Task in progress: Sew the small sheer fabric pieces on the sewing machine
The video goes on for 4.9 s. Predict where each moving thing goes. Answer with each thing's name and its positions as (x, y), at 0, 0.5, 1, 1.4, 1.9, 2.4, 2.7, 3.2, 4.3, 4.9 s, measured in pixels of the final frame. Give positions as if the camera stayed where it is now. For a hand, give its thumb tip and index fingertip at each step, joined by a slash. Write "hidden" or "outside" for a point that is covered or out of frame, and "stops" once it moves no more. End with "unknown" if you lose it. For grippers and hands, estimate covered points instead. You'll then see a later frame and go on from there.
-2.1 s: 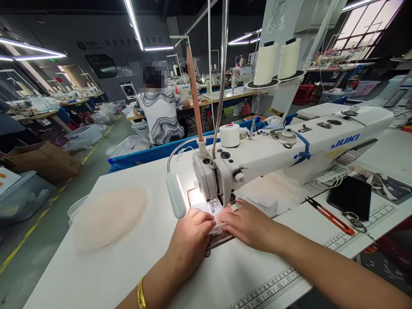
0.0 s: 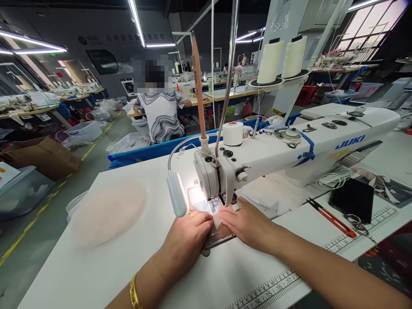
sheer pale pink fabric piece: (216, 218) (214, 214) (214, 230) (223, 234) (220, 230) (219, 226) (219, 223) (216, 219) (192, 233) (206, 240)
left hand: (204, 223)/(213, 234) (205, 218)/(212, 223) (217, 239)/(208, 239) (211, 230)/(216, 238) (214, 229)/(220, 234) (214, 237)/(224, 244) (209, 230)/(221, 236) (205, 224)/(215, 228) (183, 211)/(187, 215) (197, 232)/(193, 231)
right hand: (229, 219)/(228, 225) (226, 214)/(218, 211) (228, 226)/(214, 225) (232, 220)/(228, 227) (231, 223)/(228, 231) (232, 225)/(228, 235) (230, 223)/(228, 231) (230, 220)/(224, 226) (203, 237)/(198, 240) (213, 243)/(224, 245)

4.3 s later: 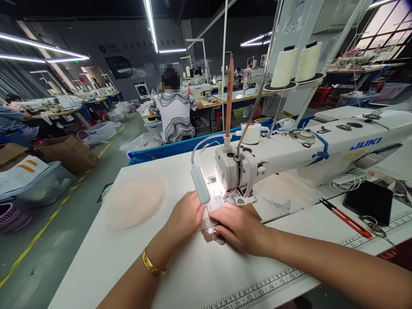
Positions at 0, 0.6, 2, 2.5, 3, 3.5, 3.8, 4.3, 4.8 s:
sheer pale pink fabric piece: (209, 221) (223, 228) (229, 224) (229, 226) (231, 226) (230, 227) (230, 227) (230, 227) (231, 231)
left hand: (200, 202)/(204, 206) (214, 221)/(211, 219) (231, 213)/(228, 220) (229, 211)/(226, 220) (229, 212)/(227, 221) (230, 215)/(222, 218) (234, 216)/(225, 220) (235, 215)/(230, 216) (228, 213)/(225, 222)
right hand: (220, 225)/(215, 227) (229, 231)/(240, 233) (231, 213)/(235, 219) (230, 214)/(234, 218) (232, 212)/(236, 218) (232, 214)/(235, 219) stops

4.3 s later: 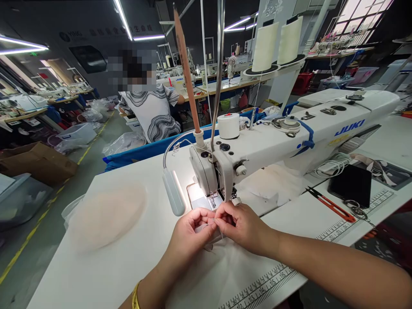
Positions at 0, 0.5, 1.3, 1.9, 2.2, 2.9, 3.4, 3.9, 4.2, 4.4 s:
sheer pale pink fabric piece: (216, 235) (218, 238) (223, 233) (221, 229) (220, 226) (218, 221) (212, 213) (213, 213) (218, 222) (219, 221)
left hand: (220, 221)/(215, 221) (214, 218)/(212, 227) (212, 223)/(218, 226) (213, 224)/(219, 221) (212, 222)/(218, 218) (215, 229)/(217, 213) (203, 220)/(208, 222) (203, 214)/(211, 220) (204, 227)/(220, 231) (200, 236)/(215, 239)
right hand: (218, 221)/(221, 225) (220, 219)/(222, 224) (226, 213)/(225, 220) (229, 216)/(224, 222) (229, 212)/(227, 219) (230, 215)/(225, 218) (221, 212)/(219, 218) (219, 210)/(223, 219) (225, 224)/(229, 229) (228, 224)/(229, 228)

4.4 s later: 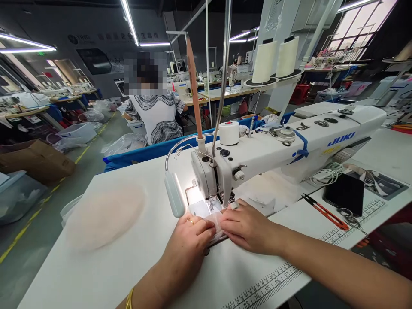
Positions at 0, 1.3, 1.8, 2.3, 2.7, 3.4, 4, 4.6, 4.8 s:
sheer pale pink fabric piece: (216, 225) (212, 215) (211, 212) (210, 210) (206, 231) (216, 221) (217, 222) (213, 217) (211, 211)
left hand: (197, 240)/(213, 243) (203, 221)/(212, 224) unknown
right hand: (225, 228)/(226, 232) (224, 216)/(217, 212) (224, 214)/(216, 214) (225, 213)/(216, 210) (223, 226)/(217, 225) (230, 226)/(222, 227) (231, 223)/(225, 227) (229, 224)/(220, 224) (227, 219)/(219, 219)

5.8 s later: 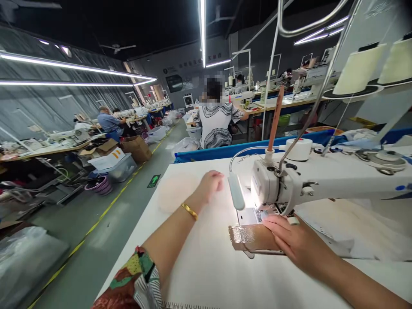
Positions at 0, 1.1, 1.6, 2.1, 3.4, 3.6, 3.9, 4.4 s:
sheer pale pink fabric piece: (205, 196) (181, 192) hidden hidden hidden hidden hidden hidden
sheer pale pink fabric piece: hidden hidden (320, 210) (298, 214) (282, 253) (275, 254) (262, 264) (271, 259)
left hand: (218, 169)/(217, 175) (176, 168)/(169, 164) unknown
right hand: (278, 232)/(262, 227) (275, 231)/(261, 227) (316, 223)/(308, 210) (296, 224)/(290, 213) outside outside/(293, 307) outside/(287, 307) (288, 274)/(277, 246)

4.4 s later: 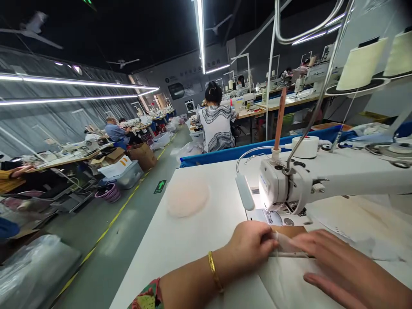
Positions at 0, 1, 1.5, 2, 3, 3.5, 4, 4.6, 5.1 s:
sheer pale pink fabric piece: (286, 262) (285, 255) (287, 256) (287, 257) (285, 257) (288, 252) (288, 249) (288, 247) (281, 227)
left hand: (276, 246)/(270, 248) (282, 226)/(275, 233) (284, 230)/(273, 235) (286, 230)/(279, 231) (273, 226)/(275, 233) (274, 229)/(280, 234) (271, 227)/(277, 225) (270, 230)/(279, 225) (262, 224)/(269, 233)
right hand: (306, 277)/(291, 247) (282, 228)/(283, 231) (284, 231)/(285, 234) (284, 231)/(286, 235) (281, 224)/(283, 229) (286, 230)/(280, 230) (285, 219)/(280, 222) (288, 221)/(282, 225) (291, 230)/(290, 237)

